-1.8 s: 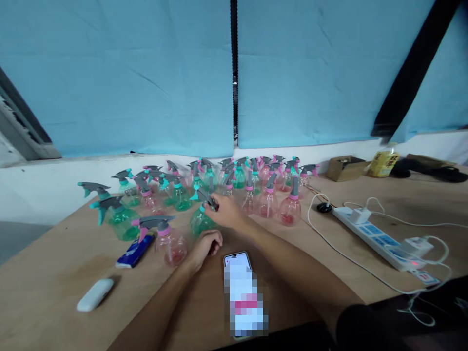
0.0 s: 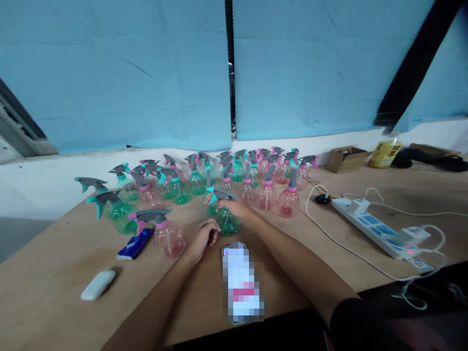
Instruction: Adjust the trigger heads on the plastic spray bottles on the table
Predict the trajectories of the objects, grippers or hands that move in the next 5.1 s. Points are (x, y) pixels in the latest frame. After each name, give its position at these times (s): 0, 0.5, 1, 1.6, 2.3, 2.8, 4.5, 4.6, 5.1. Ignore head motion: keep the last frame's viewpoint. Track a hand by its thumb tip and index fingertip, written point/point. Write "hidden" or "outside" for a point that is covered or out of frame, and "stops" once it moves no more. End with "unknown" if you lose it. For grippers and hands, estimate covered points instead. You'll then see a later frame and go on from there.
green spray bottle: (227, 216) (227, 217) (226, 217) (226, 218) (213, 216) (204, 217) (189, 213) stops
pink spray bottle: (170, 236) (170, 236) (170, 236) (170, 236) (170, 236) (170, 236) (174, 238) (177, 237) (221, 206)
left hand: (217, 227)/(217, 231) (216, 227)/(216, 231) (216, 228)/(216, 231) (216, 229)/(217, 233) (222, 240)/(231, 239) (230, 231)/(234, 229) (215, 220)/(219, 220) (217, 222)/(219, 224) (218, 221)/(218, 219)
right hand: (220, 206)/(211, 205) (220, 205)/(210, 202) (220, 206)/(213, 205) (219, 206)/(208, 201) (208, 211)/(204, 206) (207, 218)/(201, 204) (170, 218)/(169, 216) (175, 216)/(172, 210) (225, 170)/(233, 169)

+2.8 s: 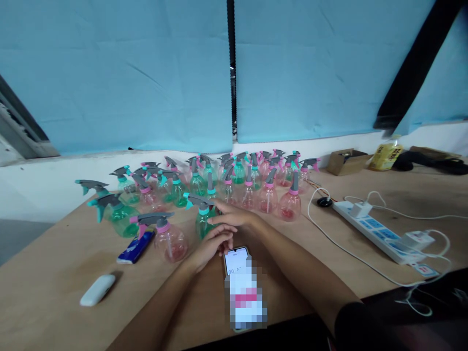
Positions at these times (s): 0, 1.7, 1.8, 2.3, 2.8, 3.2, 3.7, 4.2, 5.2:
green spray bottle: (205, 220) (190, 216) stops
pink spray bottle: (170, 240) (176, 241) (179, 241) (223, 209) (230, 209) (232, 209) (229, 217) stops
left hand: (232, 234)/(236, 233) (217, 223)/(221, 224) (219, 226)/(220, 228) (220, 225)/(220, 222) (218, 228)/(217, 219) (219, 226)/(218, 219) (217, 226)/(217, 219) (219, 225)/(218, 220) (218, 223)/(215, 227)
right hand: (209, 222)/(203, 207) (172, 222)/(172, 219) (177, 219)/(174, 213) (227, 174)/(235, 172) (226, 179)/(231, 169) (226, 184)/(231, 174) (219, 196)/(216, 191) (222, 207)/(218, 207) (222, 206)/(212, 203)

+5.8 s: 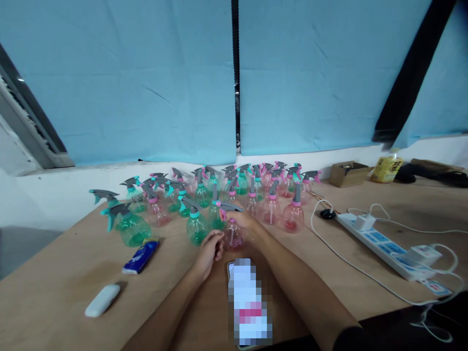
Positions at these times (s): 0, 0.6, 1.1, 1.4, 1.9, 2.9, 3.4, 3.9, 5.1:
green spray bottle: (196, 225) (196, 225) (196, 225) (196, 225) (196, 225) (196, 225) (196, 225) (196, 225) (216, 209)
pink spray bottle: (233, 230) (233, 229) (233, 231) (233, 231) (232, 230) (189, 234) (181, 255) stops
right hand: (227, 218)/(225, 219) (227, 217)/(224, 219) (226, 218)/(223, 220) (226, 218)/(222, 220) (221, 216)/(215, 214) (191, 210)/(192, 218) (174, 241)/(172, 226) (192, 225)/(188, 214) (217, 194)/(224, 176)

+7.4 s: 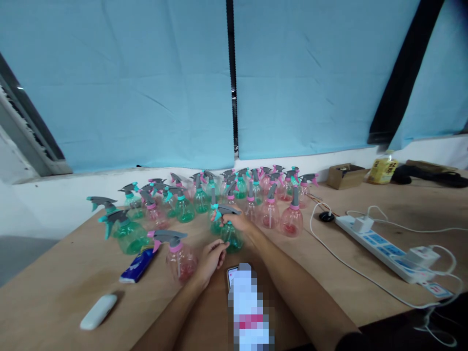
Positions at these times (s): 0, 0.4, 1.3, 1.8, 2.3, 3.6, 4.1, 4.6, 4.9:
green spray bottle: (231, 232) (229, 232) (200, 240) (195, 235) stops
green spray bottle: (215, 214) (215, 214) (215, 214) (215, 214) (215, 214) (227, 233) stops
left hand: (229, 242)/(223, 254) (231, 243)/(235, 254) (226, 245)/(225, 248) (220, 242)/(219, 241) (221, 240)/(220, 239) (227, 245)/(223, 252) (226, 244)/(224, 250) (226, 241)/(226, 249) (226, 239)/(231, 240)
right hand: (225, 219)/(217, 218) (221, 221)/(214, 220) (190, 225)/(189, 214) (191, 218)/(193, 203) (210, 207)/(215, 194) (219, 221)/(213, 221) (220, 219)/(211, 218) (218, 219)/(210, 218) (219, 217)/(210, 214)

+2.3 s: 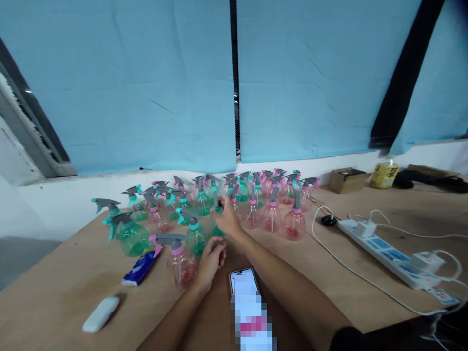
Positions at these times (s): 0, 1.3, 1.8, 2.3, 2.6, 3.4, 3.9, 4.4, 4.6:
green spray bottle: (219, 216) (231, 236) (231, 235) (231, 236) (231, 233) (221, 225) (217, 222) stops
left hand: (224, 244)/(223, 242) (230, 248)/(226, 255) (229, 247)/(228, 253) (230, 244)/(229, 252) (229, 242)/(233, 243) (226, 242)/(228, 237) (229, 243)/(226, 230) (228, 242)/(222, 230) (228, 242)/(221, 230)
right hand: (213, 210)/(218, 197) (222, 224)/(216, 224) (223, 221)/(214, 221) (222, 222)/(213, 220) (222, 220)/(213, 216) (215, 217)/(214, 213) (232, 209)/(227, 207) (223, 204)/(224, 199) (222, 202)/(224, 198)

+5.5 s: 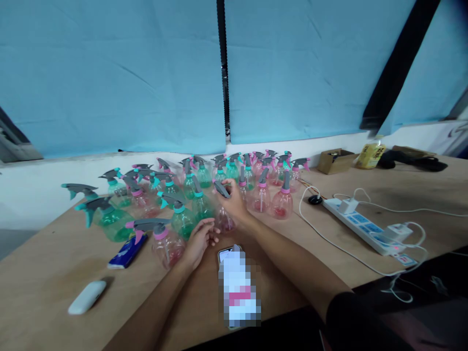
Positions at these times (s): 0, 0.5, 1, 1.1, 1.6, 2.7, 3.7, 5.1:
pink spray bottle: (225, 212) (227, 218) (226, 217) (226, 218) (227, 217) (229, 207) (222, 196) (217, 193)
right hand: (216, 192)/(220, 185) (218, 205)/(211, 205) (220, 206)/(210, 207) (220, 207)/(210, 208) (220, 208)/(214, 209) (226, 194)/(226, 185) (221, 203)/(224, 187) (236, 197)/(238, 182)

